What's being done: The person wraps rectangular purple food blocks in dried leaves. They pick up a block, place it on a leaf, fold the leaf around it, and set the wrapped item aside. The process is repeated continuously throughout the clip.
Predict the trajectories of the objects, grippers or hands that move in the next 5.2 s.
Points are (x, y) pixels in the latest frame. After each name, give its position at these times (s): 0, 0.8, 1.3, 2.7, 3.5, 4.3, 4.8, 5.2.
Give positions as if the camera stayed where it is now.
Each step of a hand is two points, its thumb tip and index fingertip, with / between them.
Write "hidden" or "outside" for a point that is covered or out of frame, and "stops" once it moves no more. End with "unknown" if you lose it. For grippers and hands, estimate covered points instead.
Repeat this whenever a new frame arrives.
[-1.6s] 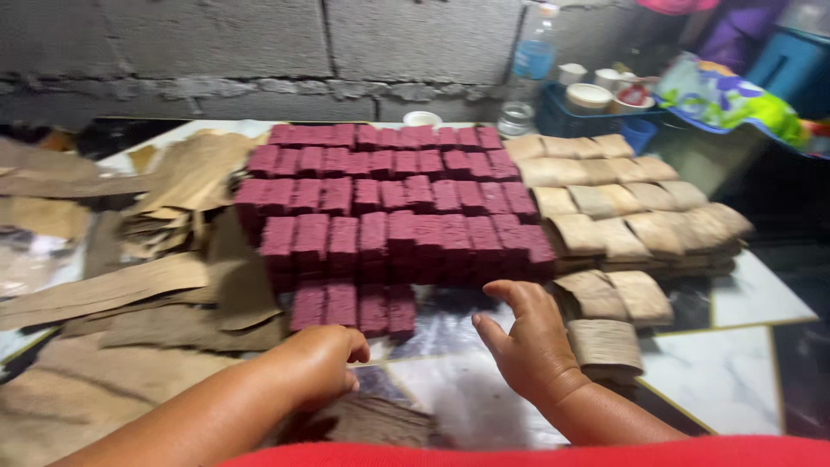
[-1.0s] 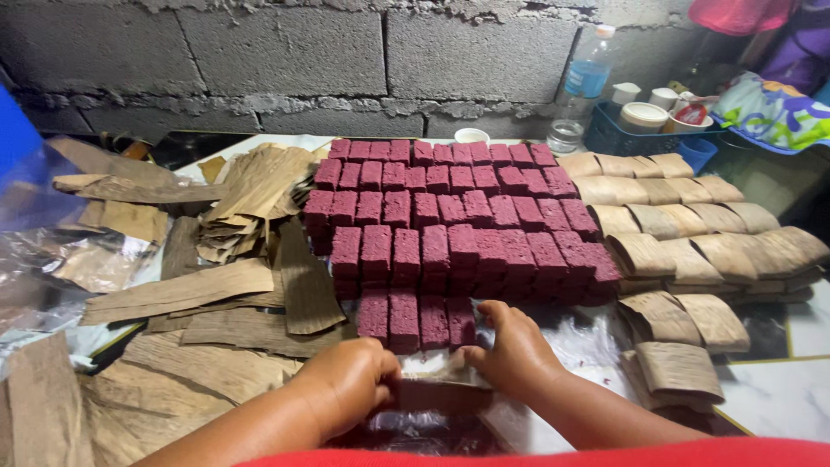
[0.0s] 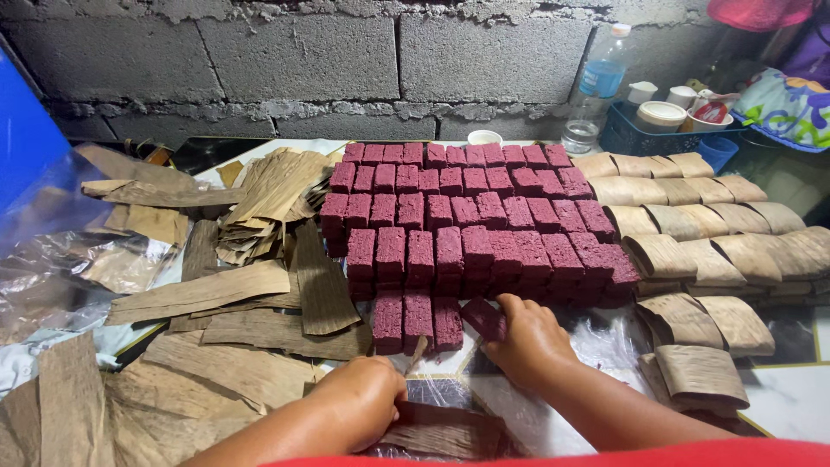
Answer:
purple food block: (484, 318) (442, 288) (420, 278) (434, 274) hidden hidden hidden hidden
dried leaf wrapper: (434, 429) (341, 288) (420, 325) (435, 298) (572, 325) (821, 317) (781, 325) (788, 326)
left hand: (392, 417)/(398, 406) (330, 277)/(338, 274) (393, 278)/(425, 273) (432, 304)/(439, 272) (547, 304)/(566, 301) (717, 349)/(684, 323) (688, 374)/(632, 348) (684, 378)/(632, 355)
right hand: (491, 346)/(503, 298) (459, 305)/(470, 285) (425, 300)/(456, 268) (456, 287)/(469, 224) (570, 346)/(565, 323) outside/(823, 326) (776, 330)/(762, 340) (766, 333)/(782, 364)

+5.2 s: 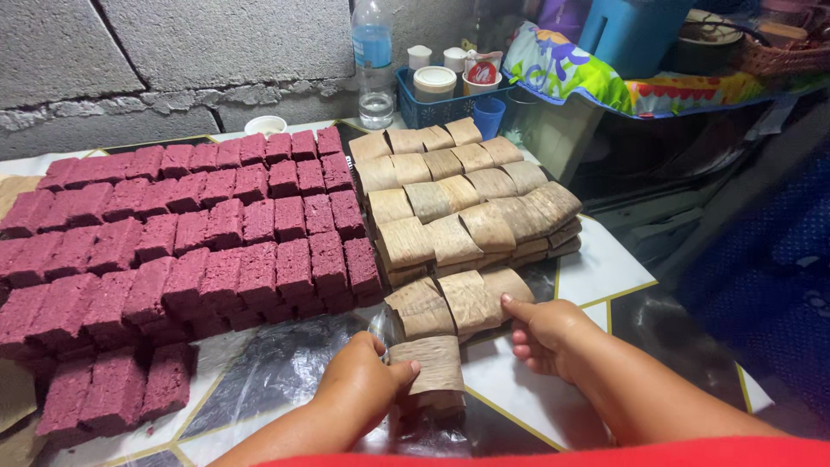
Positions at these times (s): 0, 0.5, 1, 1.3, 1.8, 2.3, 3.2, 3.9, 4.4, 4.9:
leaf-wrapped packet: (427, 365) (428, 364) (432, 357) (441, 331) (560, 265) (545, 278) stops
leaf-wrapped packet: hidden hidden hidden (429, 386) (429, 386) (427, 381) (433, 370) (601, 258) (581, 267) (581, 272)
left hand: (414, 369)/(378, 353) (415, 368)/(380, 350) (425, 350)/(409, 341) (422, 327)/(412, 313) (425, 345)/(402, 326) (412, 377)/(385, 352) (423, 374)/(413, 364) (438, 343)/(433, 328) (422, 366)/(415, 346) (418, 353)/(416, 299)
right hand: (501, 298)/(514, 324) (464, 338)/(471, 360) (455, 346)/(460, 352) (472, 319)/(462, 319) (580, 265)/(573, 269) (543, 275)/(548, 303) (458, 361)/(459, 359) (621, 257)/(616, 262) (587, 274)/(589, 289) (479, 337)/(479, 274)

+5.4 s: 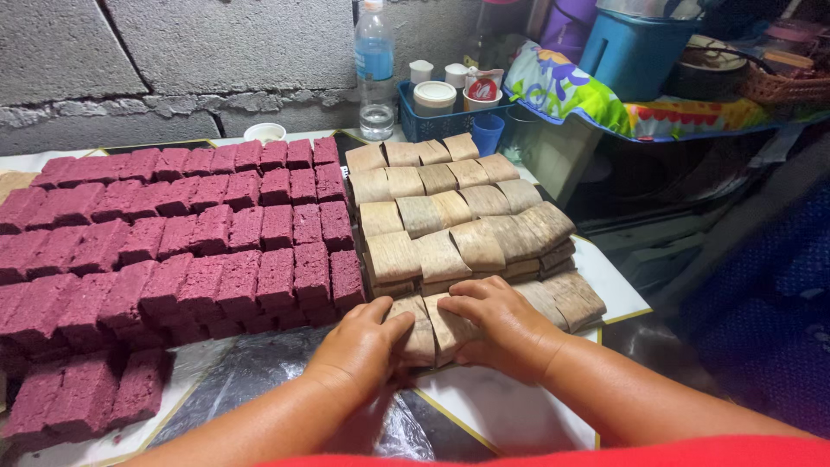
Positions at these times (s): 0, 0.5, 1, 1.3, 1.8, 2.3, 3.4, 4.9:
leaf-wrapped packet: (451, 324) (448, 321) (414, 329) stops
purple food block: (140, 385) (140, 385) (140, 385) (140, 385) (140, 385) (140, 385) (118, 377) outside
left hand: (392, 353)/(409, 317) (403, 388)/(405, 324) (303, 429)/(305, 369) (154, 451)/(155, 396) outside outside outside outside
right hand: (464, 364)/(438, 301) (444, 372)/(430, 315) (393, 372)/(382, 321) (256, 389)/(246, 340) (115, 457)/(108, 429) (65, 461)/(72, 419) (60, 422)/(106, 349) outside

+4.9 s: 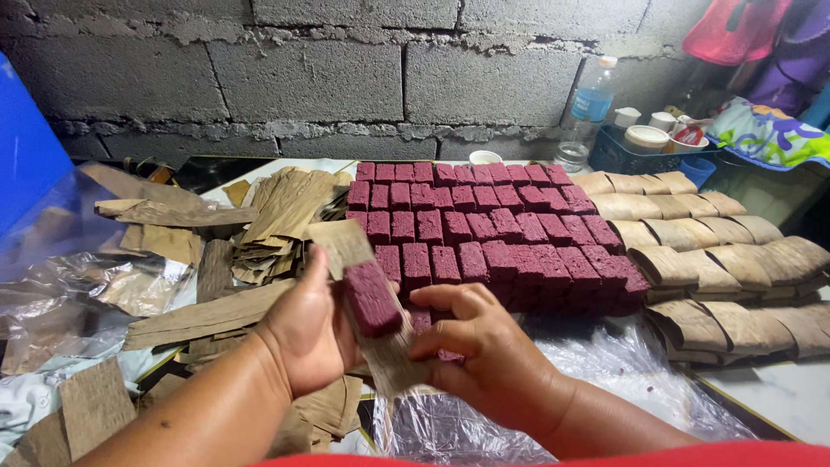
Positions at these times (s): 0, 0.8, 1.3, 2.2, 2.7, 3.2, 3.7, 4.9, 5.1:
purple food block: (371, 297) (449, 336) hidden hidden hidden hidden hidden hidden hidden
dried leaf wrapper: (367, 311) (450, 323) (476, 349) (689, 311) (680, 299) (691, 312) stops
purple food block: hidden hidden hidden (469, 336) (469, 336) (469, 336) (475, 337) (432, 278) (407, 293)
dried leaf wrapper: hidden hidden hidden (343, 359) (343, 359) (327, 355) (317, 302) (392, 319) (414, 330)
left hand: (316, 243)/(393, 271) (450, 355)/(465, 325) (457, 309)/(474, 313) (283, 341)/(289, 321) (281, 383)/(302, 356) (288, 378)/(290, 365) (314, 277)/(324, 278) (375, 271)/(421, 288) (370, 260)/(440, 284)
right hand: (421, 387)/(408, 343) (457, 285)/(454, 261) (475, 391)/(475, 334) (712, 313)/(712, 325) (656, 284)/(677, 297) (488, 341)/(498, 323) (471, 372)/(485, 313) (441, 292)/(456, 271) (408, 306)/(439, 276)

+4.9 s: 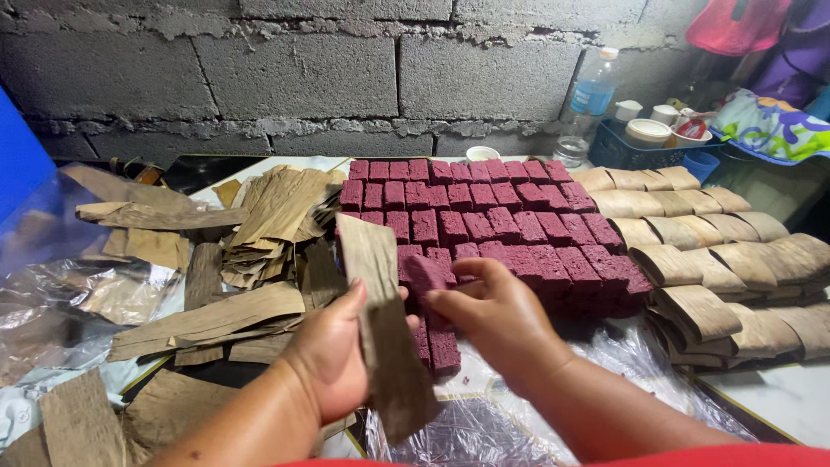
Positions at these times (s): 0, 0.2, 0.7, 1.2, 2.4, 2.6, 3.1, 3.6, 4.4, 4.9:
dried leaf wrapper: (698, 311) (698, 311) (698, 311) (698, 311) (698, 311) (698, 311) (698, 311) (670, 315) (695, 314) (696, 318)
purple food block: (427, 279) (400, 296) (362, 293) (423, 291) hidden hidden hidden hidden hidden hidden
dried leaf wrapper: (385, 324) (408, 335) (370, 322) (419, 274) (634, 350) (702, 323) (767, 325) (730, 319) (733, 317) (741, 320)
left hand: (366, 276)/(414, 292) (360, 265)/(434, 289) (293, 242)/(391, 265) (436, 318)/(441, 290) (634, 326)/(639, 316) (703, 294)/(716, 314) (704, 323)/(666, 341) (677, 323)/(642, 338) (729, 336)/(677, 301) (697, 345)/(658, 310)
right hand: (436, 296)/(452, 273) (400, 313)/(433, 279) (434, 409)/(408, 344) (446, 319)/(467, 299) (672, 404)/(673, 361) (742, 355)/(733, 319) (824, 331)/(807, 330) (756, 335)/(749, 347) (765, 322)/(746, 312) (758, 325)/(794, 297)

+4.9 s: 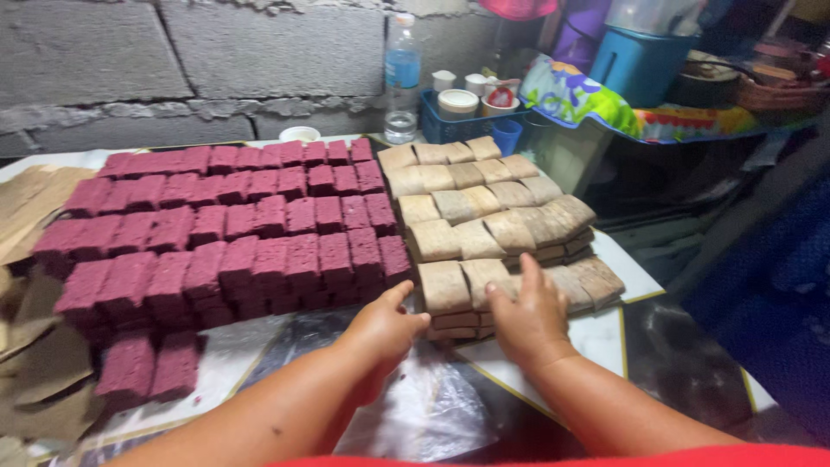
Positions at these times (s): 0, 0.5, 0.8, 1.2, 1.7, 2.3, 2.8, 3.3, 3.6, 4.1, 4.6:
purple food block: (176, 365) (176, 365) (176, 365) (176, 365) (176, 365) (176, 365) (179, 361) (197, 351) (111, 353) (29, 373) outside
left hand: (425, 319)/(410, 286) (180, 359)/(181, 351) outside outside outside outside outside outside outside outside/(2, 346) outside
right hand: (492, 289)/(527, 257) (352, 292)/(377, 245) (256, 311)/(274, 263) (139, 353)/(140, 307) (66, 385)/(61, 345) (154, 399)/(182, 340) (137, 412)/(181, 336) (178, 382)/(199, 327) (70, 380)/(140, 324) outside outside

